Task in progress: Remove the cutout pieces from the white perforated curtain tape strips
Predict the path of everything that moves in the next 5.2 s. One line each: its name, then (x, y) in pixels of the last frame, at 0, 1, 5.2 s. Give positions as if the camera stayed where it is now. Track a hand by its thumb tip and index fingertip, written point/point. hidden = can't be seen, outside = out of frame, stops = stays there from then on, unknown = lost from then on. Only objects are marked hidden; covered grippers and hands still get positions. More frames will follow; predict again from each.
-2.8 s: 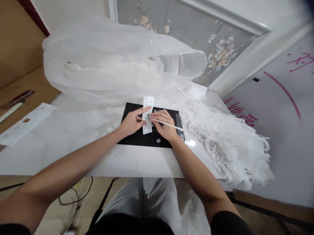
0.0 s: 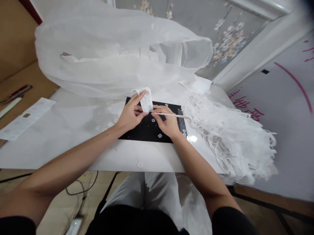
white pen-shaped craft tool: (170, 115) (165, 126) (240, 152)
left hand: (148, 113)/(147, 90) (148, 114)/(148, 91) (111, 94)/(110, 97)
right hand: (153, 114)/(151, 113) (154, 115)/(147, 115) (221, 131)/(220, 136)

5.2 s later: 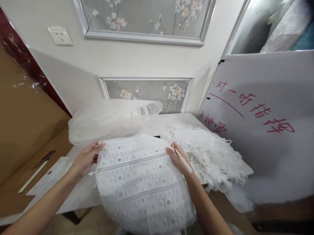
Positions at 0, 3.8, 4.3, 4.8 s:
wide sheet of white curtain tape: (143, 183) (161, 128) (152, 140) (146, 178)
white pen-shaped craft tool: (183, 159) (252, 115) (213, 154) (194, 163)
right hand: (168, 148)/(172, 152) (208, 104)/(227, 101) (185, 139)/(192, 138) (179, 152)/(180, 155)

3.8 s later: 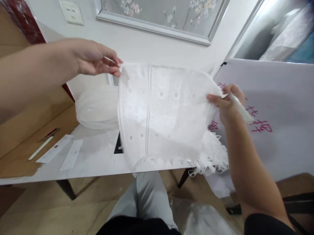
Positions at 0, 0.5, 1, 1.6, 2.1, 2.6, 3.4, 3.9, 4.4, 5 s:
wide sheet of white curtain tape: (164, 114) (156, 123) (146, 156) (140, 157) (141, 156) stops
white pen-shaped craft tool: (239, 106) (204, 139) (188, 146) (141, 128) (138, 129) (138, 129) (138, 128) (137, 130) (136, 135) (138, 127)
right hand: (207, 97)/(222, 95) (183, 126)/(189, 126) (177, 137)/(177, 141) (132, 127)/(132, 126) (129, 129)/(129, 130) (129, 130)/(129, 130) (129, 129)/(129, 129) (129, 130)/(128, 129) (130, 132)/(127, 131) (133, 126)/(131, 125)

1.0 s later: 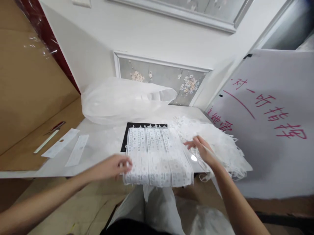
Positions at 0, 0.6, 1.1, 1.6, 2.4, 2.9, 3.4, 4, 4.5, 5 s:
wide sheet of white curtain tape: (157, 157) (148, 156) stops
white pen-shaped craft tool: (207, 149) (151, 124) (147, 125) (147, 126) (147, 125) (146, 126) (145, 132) (148, 124) (150, 124) (150, 124)
left hand: (132, 165)/(133, 166) (133, 128)/(132, 128) (134, 126)/(133, 124) (134, 126)/(134, 124) (134, 125)/(134, 124) (134, 125)/(133, 125) (134, 125)/(131, 124) (134, 125)/(131, 122) (133, 126)/(133, 125) (133, 125)/(133, 125)
right hand: (193, 138)/(192, 142) (140, 123)/(140, 122) (138, 126)/(138, 126) (137, 126)/(137, 126) (138, 126)/(137, 125) (138, 126)/(136, 125) (138, 128)/(135, 127) (142, 122)/(140, 121) (145, 126)/(144, 126) (144, 126)/(143, 126)

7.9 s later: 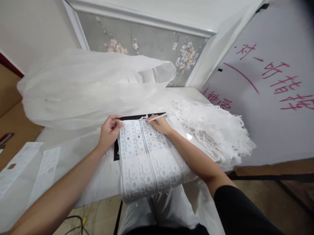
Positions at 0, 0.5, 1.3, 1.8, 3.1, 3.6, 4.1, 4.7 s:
white pen-shaped craft tool: (156, 117) (156, 117) (153, 123) (162, 115) (160, 118) (160, 115) (169, 115) (170, 114)
left hand: (123, 124)/(120, 118) (123, 123)/(121, 118) (123, 123)/(121, 119) (121, 124)/(119, 119) (120, 124)/(118, 121) (120, 124)/(118, 121) (121, 126)/(122, 120) (153, 121)/(154, 121)
right hand: (149, 121)/(147, 121) (149, 121)/(147, 121) (149, 122)/(146, 121) (158, 117)/(156, 119) (154, 121)/(152, 122) (156, 117)/(154, 119) (165, 116)/(164, 119) (166, 116)/(164, 118)

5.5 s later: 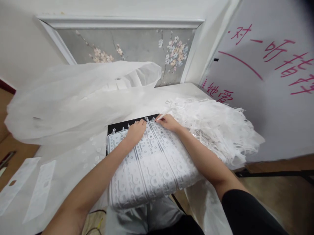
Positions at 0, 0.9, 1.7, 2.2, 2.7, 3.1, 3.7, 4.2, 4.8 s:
wide sheet of white curtain tape: (150, 161) (149, 161) (148, 161) (148, 162) (148, 162) (148, 161) (149, 162) (150, 159) (141, 157)
white pen-shaped craft tool: (160, 117) (157, 117) (166, 114) (166, 115) (164, 116) (169, 113) (176, 110) (164, 116) (153, 106)
left hand: (141, 127)/(144, 126) (143, 125)/(145, 125) (144, 124)/(144, 125) (138, 117)/(138, 119) (135, 116)/(135, 115) (139, 119)/(141, 117) (138, 119)/(140, 116) (115, 139)/(115, 132) (117, 133)/(118, 130)
right hand: (157, 120)/(155, 121) (157, 119)/(156, 118) (165, 117)/(164, 119) (164, 118)/(163, 119) (163, 118)/(163, 120) unknown

